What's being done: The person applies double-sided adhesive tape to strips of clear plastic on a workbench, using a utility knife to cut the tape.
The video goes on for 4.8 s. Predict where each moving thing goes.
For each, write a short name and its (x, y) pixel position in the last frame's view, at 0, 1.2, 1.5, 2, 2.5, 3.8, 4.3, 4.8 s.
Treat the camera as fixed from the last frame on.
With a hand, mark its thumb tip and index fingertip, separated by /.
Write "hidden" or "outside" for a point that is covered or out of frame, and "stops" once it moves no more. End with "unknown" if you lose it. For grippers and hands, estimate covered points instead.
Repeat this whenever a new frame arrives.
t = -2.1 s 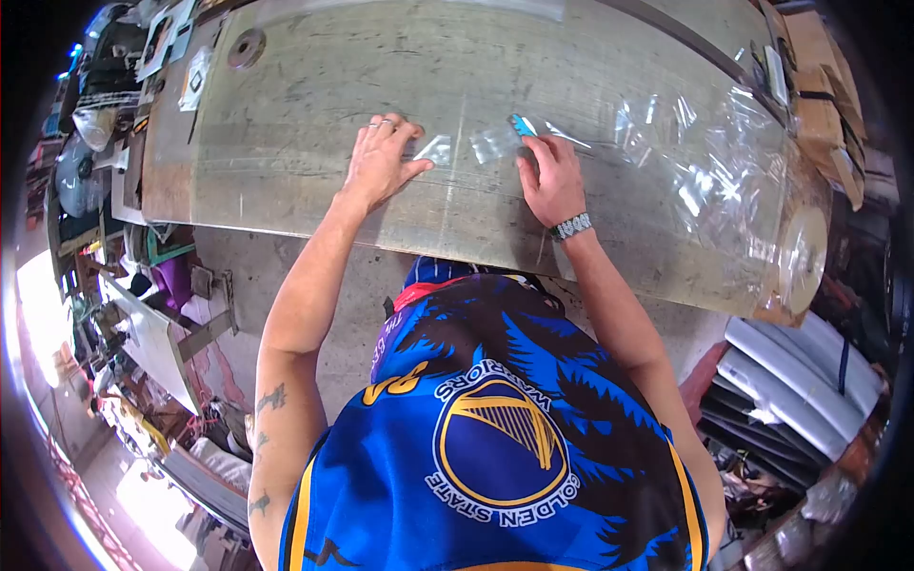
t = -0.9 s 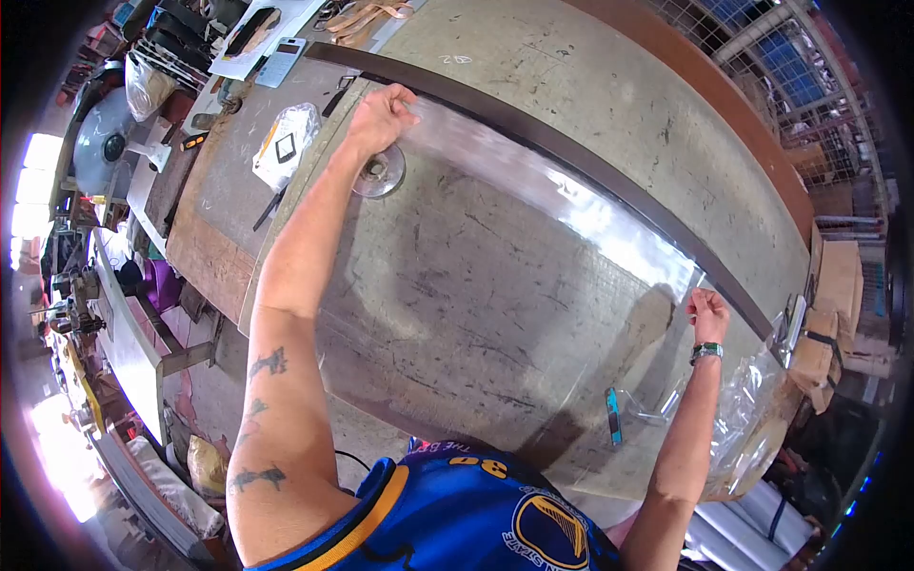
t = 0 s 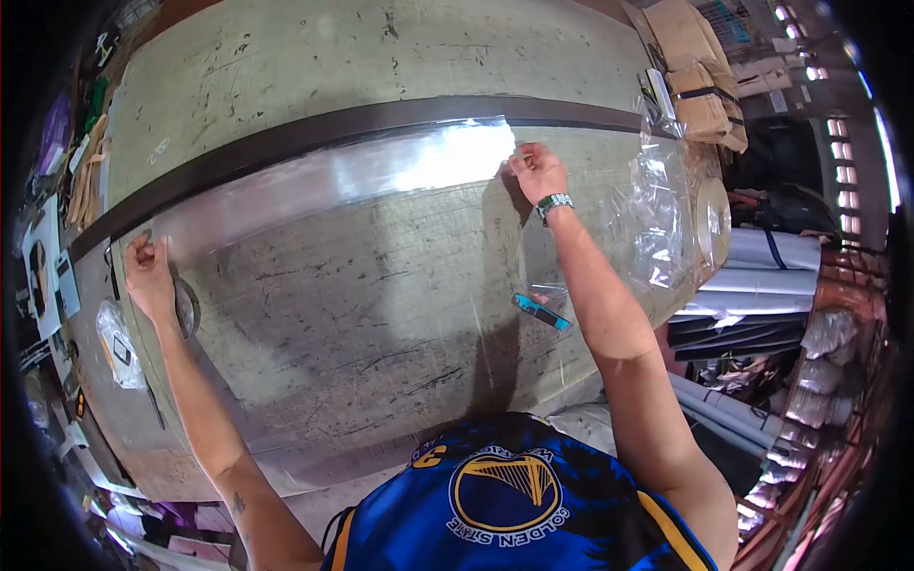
blue utility knife: (541, 311) (520, 358) (579, 329) (591, 320) stops
clear plastic strip: (336, 177) (325, 159) stops
long crumpled clear plastic film: (650, 228) (657, 242) (649, 252) (663, 250) (666, 245) (679, 284) (698, 284) (703, 305)
left hand: (160, 238)/(146, 235) (580, 299)/(585, 277) (537, 290)/(536, 281) (542, 338)/(544, 338) (629, 328)/(620, 271) (499, 403)/(487, 389) (477, 445)/(473, 436) (291, 507)/(290, 507)
right hand: (513, 158)/(519, 155) (553, 353)/(547, 347) (603, 333)/(603, 324) (601, 269)/(601, 263) (634, 312)/(627, 315) (604, 374)/(600, 363) (615, 359)/(611, 352) (566, 349)/(563, 338)

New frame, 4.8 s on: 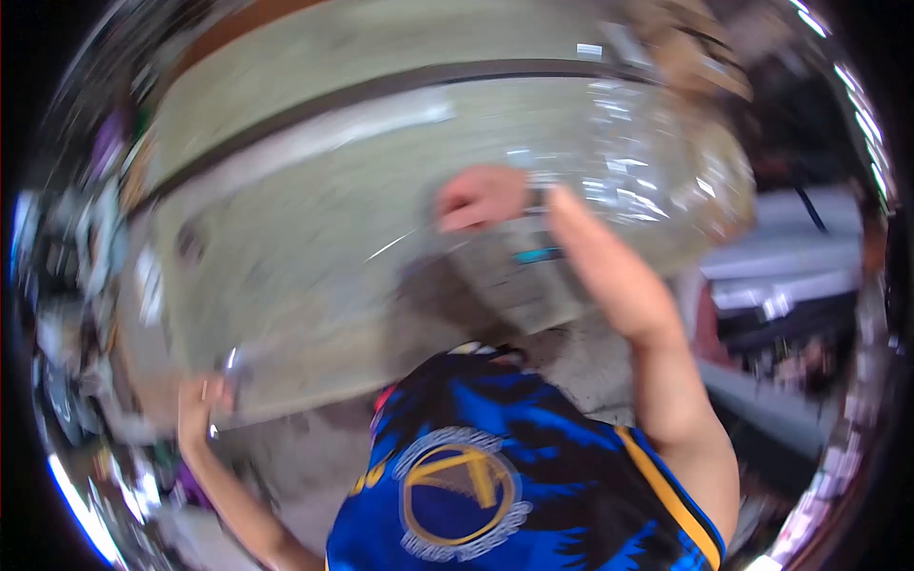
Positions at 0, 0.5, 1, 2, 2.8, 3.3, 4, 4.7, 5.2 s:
blue utility knife: (540, 254) (540, 254) (540, 254) (540, 254) (540, 254) (540, 254) (540, 254) (536, 270) (509, 303)
long crumpled clear plastic film: (621, 171) (564, 199) (530, 179) (549, 178) (574, 179) (610, 176) (608, 179) (611, 196) (615, 186)
left hand: (221, 381)/(225, 391) (189, 350)/(191, 353) (179, 343)/(171, 343) (180, 339)/(175, 339) (180, 340)/(176, 341) (173, 319)/(158, 325) (405, 266)/(423, 252) stops
right hand: (448, 232)/(456, 229) (401, 247)/(405, 247) (392, 261)/(394, 258) (419, 257)/(429, 254) (444, 247)/(457, 236) (443, 250)/(455, 236) (442, 251)/(448, 232) (563, 267)/(560, 259) (486, 291)/(486, 285)

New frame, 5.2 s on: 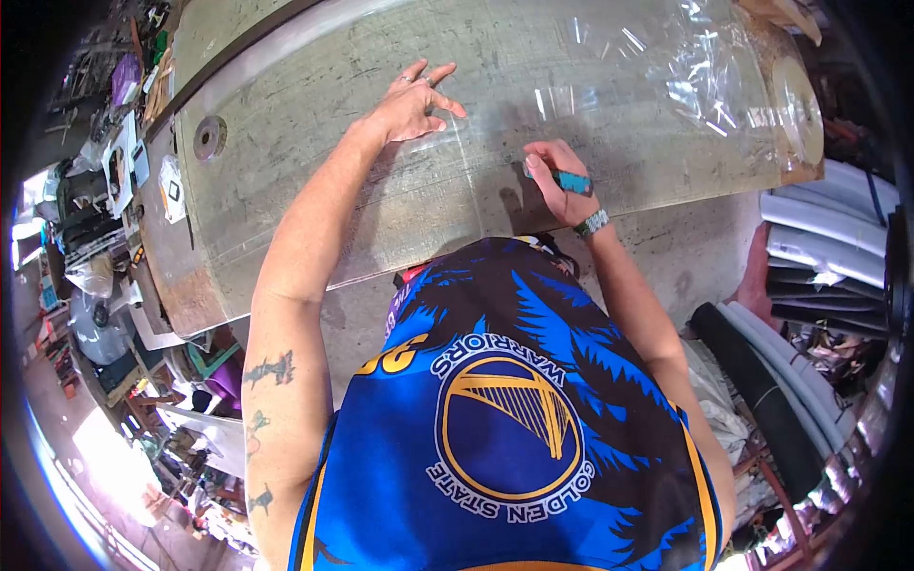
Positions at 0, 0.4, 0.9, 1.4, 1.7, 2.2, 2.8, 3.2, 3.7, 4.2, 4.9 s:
blue utility knife: (560, 178) (504, 160) (479, 147) (474, 143) (496, 182) (536, 91) (539, 108) stops
clear plastic strip: hidden hidden hidden hidden (334, 177) (318, 165) (328, 211) (411, 120) (353, 25) (349, 45) (355, 35)
long crumpled clear plastic film: (685, 79) (686, 67) (687, 67) (690, 68) (687, 55) stops
left hand: (439, 129)/(461, 113) (436, 127)/(462, 111) (433, 127)/(461, 112) (434, 124)/(460, 110) (432, 127)/(457, 111) (433, 143)/(430, 102) (439, 165)/(431, 158) (302, 177)/(297, 172) (201, 94)/(195, 91) stops
right hand: (532, 157)/(533, 154) (477, 138)/(477, 149) (454, 124)/(461, 128) (445, 122)/(453, 123) (469, 169)/(477, 177) (540, 104)/(545, 82) (450, 157)/(448, 137) (484, 29)/(484, 29) outside outside outside

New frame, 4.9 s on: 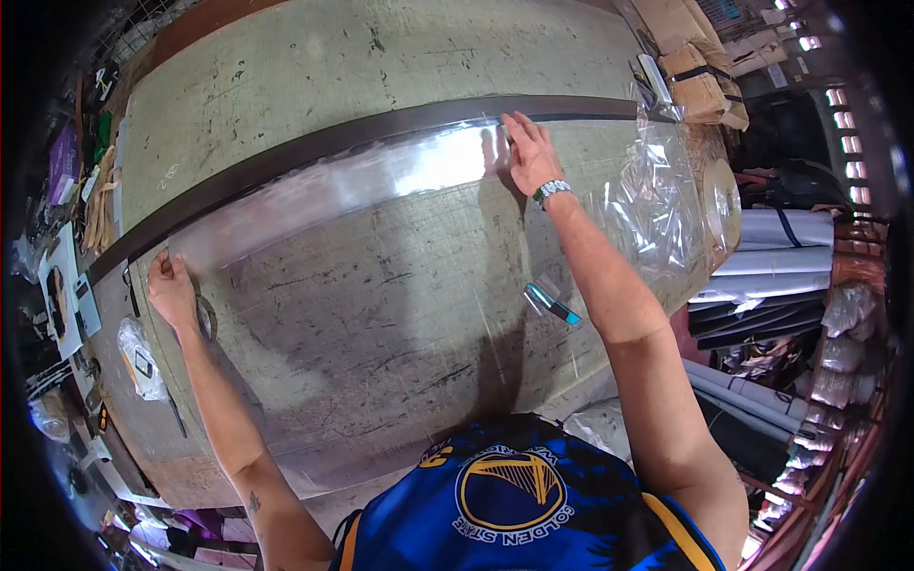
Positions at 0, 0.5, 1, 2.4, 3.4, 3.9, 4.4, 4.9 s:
clear plastic strip: (343, 187) (342, 187) (331, 182) (321, 175) stops
long crumpled clear plastic film: (646, 207) (646, 207) (646, 207) (649, 239) (658, 289) (615, 311) (590, 317) (606, 313)
left hand: (175, 255)/(165, 251) (176, 254)/(168, 252) (170, 251)/(162, 248) (575, 327)/(572, 320) (300, 456)/(299, 450) (201, 435)/(193, 437) stops
right hand: (515, 154)/(506, 116) (515, 174)/(498, 146) (568, 242)/(565, 220) (594, 313)/(594, 282) (471, 377)/(474, 368) (425, 362)/(430, 358) (424, 363)/(430, 361) (444, 359)/(454, 354)

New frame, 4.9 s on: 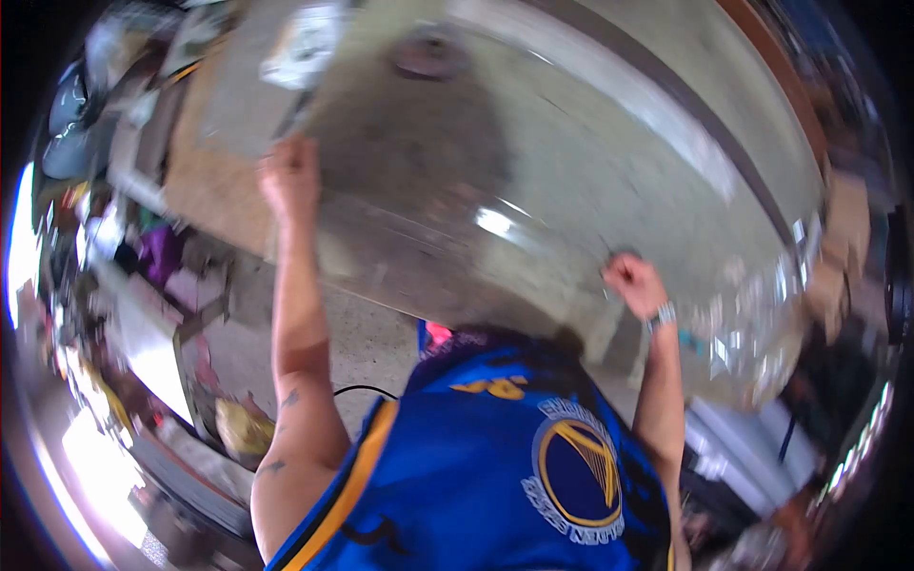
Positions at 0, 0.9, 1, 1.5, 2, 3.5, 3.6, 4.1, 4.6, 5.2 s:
blue utility knife: (688, 340) (688, 340) (688, 340) (688, 340) (688, 340) (682, 362) (667, 365) (642, 333) (639, 313) (631, 331)
long crumpled clear plastic film: (735, 335) (759, 343) (760, 341) (753, 346) (742, 337) (741, 337) (740, 333) (742, 340) (741, 332) (753, 323)
left hand: (310, 142)/(298, 138) (315, 139)/(301, 132) (314, 139)/(301, 132) (310, 137)/(298, 132) (612, 241)/(624, 224) (629, 280)/(653, 286) (628, 281)/(652, 285) (626, 273)/(650, 281) stops
right hand: (605, 274)/(614, 277) (657, 288)/(662, 288) (657, 289)/(664, 289) (655, 287)/(664, 288) (654, 285)/(666, 286) (686, 366)/(688, 361) (676, 366)/(673, 360) (656, 329)/(647, 322) (654, 307)/(650, 302) (640, 328)/(637, 328)

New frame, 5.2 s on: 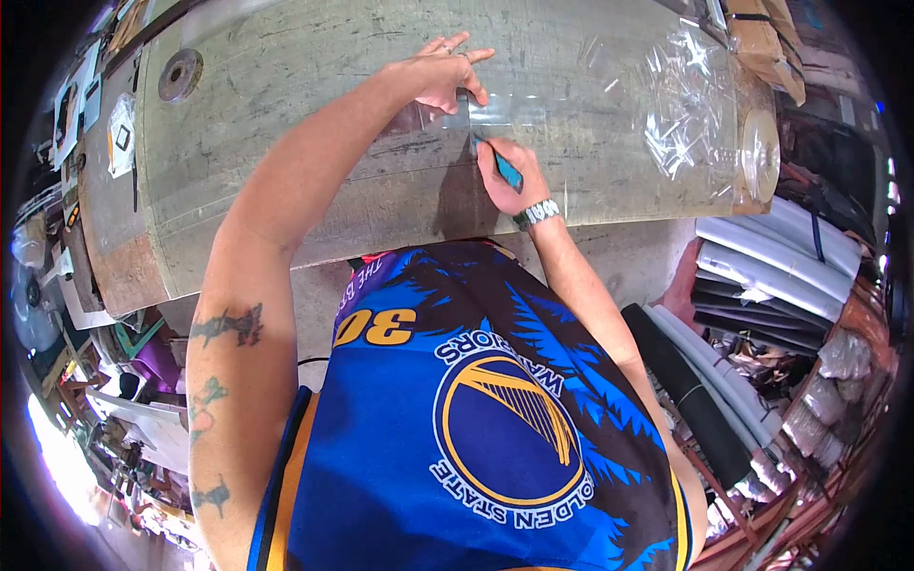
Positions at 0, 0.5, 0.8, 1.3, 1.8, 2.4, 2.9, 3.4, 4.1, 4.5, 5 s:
blue utility knife: (500, 164) (540, 84) (534, 81) (544, 106) (544, 106) (544, 106) (544, 106) (544, 106) (548, 105) (569, 104) (514, 38)
clear plastic strip: (307, 136) (308, 136) (303, 152) (294, 164) (368, 38) outside outside outside outside stops
long crumpled clear plastic film: (674, 111) (674, 111) (674, 111) (674, 111) (674, 111) (674, 111) (674, 111) (674, 111) (680, 109) (685, 104) (693, 116)
left hand: (442, 111)/(482, 99) (446, 119)/(480, 93) (442, 137)/(436, 96) (442, 135)/(432, 125) (199, 86)/(197, 82) (189, 26)/(177, 22) (186, 31)/(181, 26) (181, 23)/(171, 26) (541, 108)/(549, 91) (474, 109)/(457, 90) (369, 164)/(369, 164)
right hand: (483, 148)/(486, 152) (550, 107)/(559, 89) (533, 118)/(541, 98) (456, 131)/(456, 119) outside outside outside (585, 12)/(592, 12) (554, 141)/(569, 134) (597, 132)/(598, 128) (481, 81)/(479, 53)

